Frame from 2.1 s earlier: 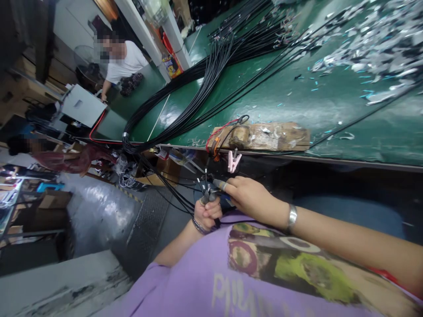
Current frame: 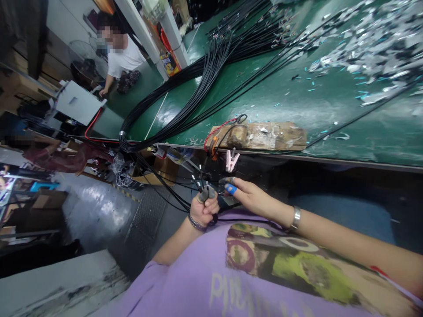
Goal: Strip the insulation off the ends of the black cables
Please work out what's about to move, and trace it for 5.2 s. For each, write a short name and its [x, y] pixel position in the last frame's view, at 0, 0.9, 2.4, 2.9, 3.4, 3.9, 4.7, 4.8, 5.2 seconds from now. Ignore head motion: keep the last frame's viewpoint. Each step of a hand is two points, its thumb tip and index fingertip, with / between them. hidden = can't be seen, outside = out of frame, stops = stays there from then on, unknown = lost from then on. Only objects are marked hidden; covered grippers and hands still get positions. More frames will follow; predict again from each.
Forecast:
bunch of black cables: [202, 192] [208, 194] [204, 193] [200, 189] [208, 195] [213, 197] [214, 193] stops
left hand: [210, 187]/[208, 200] [217, 194]/[212, 204] [209, 194]/[209, 194] [209, 187]/[210, 191] [220, 192]/[216, 196] [224, 198]/[228, 206] [216, 194]/[217, 189] stops
right hand: [224, 188]/[224, 190] [217, 187]/[216, 180] [212, 199]/[220, 205] [222, 189]/[231, 191] [221, 189]/[222, 181] [225, 194]/[228, 190] [223, 194]/[226, 199] [222, 193]/[227, 200] [222, 191]/[234, 201]

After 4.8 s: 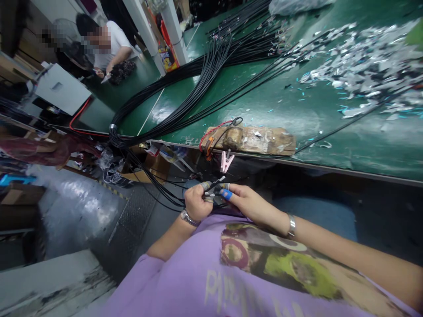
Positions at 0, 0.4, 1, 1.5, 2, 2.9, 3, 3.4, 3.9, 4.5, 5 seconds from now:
bunch of black cables: [208, 193] [208, 193] [198, 190] [209, 196] [207, 195] [209, 201] [208, 198] [204, 195] [213, 199] [210, 195] [214, 194]
left hand: [209, 195]/[211, 189] [208, 194]/[212, 190] [214, 184]/[207, 192] [220, 195]/[214, 200] [223, 196]/[213, 199] [227, 206]/[217, 206] [219, 198]/[213, 201] [213, 192]/[209, 194] [210, 201]/[214, 199] [224, 197]/[220, 209] [226, 194]/[220, 201]
right hand: [216, 193]/[220, 200] [216, 191]/[226, 201] [218, 196]/[225, 202] [227, 190]/[227, 188] [227, 192]/[227, 183] [232, 199]/[235, 195] [233, 201]/[234, 196] [232, 200]/[234, 199] [239, 198]/[234, 202] [227, 192]/[233, 196] [229, 189]/[233, 192]

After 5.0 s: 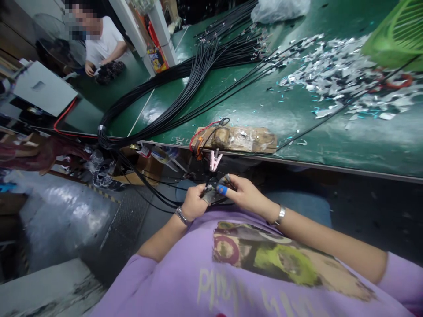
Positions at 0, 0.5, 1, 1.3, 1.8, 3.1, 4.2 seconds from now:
bunch of black cables: [205, 193] [205, 196] [209, 199] [213, 206] [216, 209] [200, 197] [201, 195]
left hand: [217, 192]/[211, 199] [204, 197]/[207, 195] [203, 207]/[209, 203] [210, 210]/[213, 207] [214, 211]/[217, 206] [212, 194]/[206, 206] [214, 194]/[207, 205]
right hand: [218, 187]/[222, 190] [229, 195]/[225, 195] [232, 197]/[227, 200] [240, 201]/[235, 205] [242, 201]/[237, 208] [221, 195]/[220, 192] [214, 186]/[219, 191]

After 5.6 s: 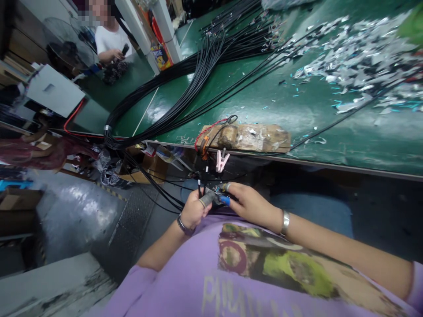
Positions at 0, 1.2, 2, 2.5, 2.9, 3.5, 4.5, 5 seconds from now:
left hand: [215, 190]/[211, 200] [210, 188]/[208, 196] [214, 192]/[209, 203] [214, 194]/[211, 205] [217, 195]/[213, 205] [216, 191]/[213, 201] [224, 191]/[217, 198] [222, 191]/[217, 198]
right hand: [224, 198]/[223, 202] [221, 196]/[227, 205] [218, 199]/[223, 205] [221, 190]/[226, 198] [222, 191]/[225, 197] [228, 195]/[226, 193] [223, 191]/[230, 190] [227, 181]/[235, 184]

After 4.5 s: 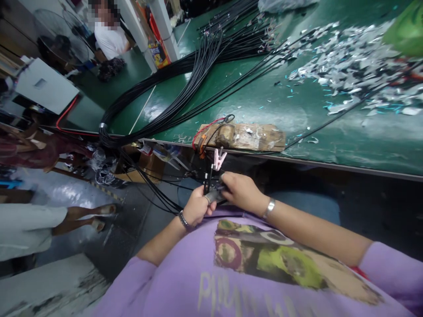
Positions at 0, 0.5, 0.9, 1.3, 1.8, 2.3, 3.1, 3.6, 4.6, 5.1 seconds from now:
right hand: [221, 189]/[227, 189] [224, 180]/[232, 182] [222, 182]/[231, 187] [221, 189]/[230, 192] [226, 184]/[231, 182] [221, 192]/[223, 187] [221, 189]/[227, 195] [233, 184]/[233, 184] [229, 196]/[225, 198] [230, 194]/[227, 195]

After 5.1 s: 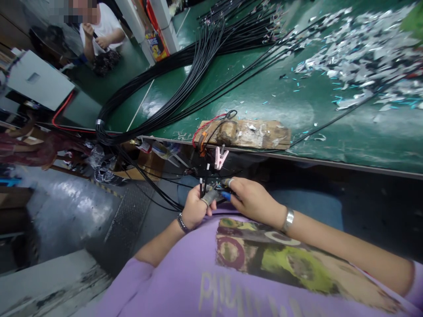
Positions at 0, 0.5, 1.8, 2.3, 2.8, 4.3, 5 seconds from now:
bunch of black cables: [203, 193] [199, 192] [208, 188] [216, 187] [223, 186] [214, 191] [217, 192]
right hand: [231, 193]/[228, 194] [235, 193]/[231, 193] [230, 193]/[222, 186] [231, 179]/[237, 176] [234, 187]/[239, 182] [241, 193]/[239, 193] [231, 191]/[238, 193]

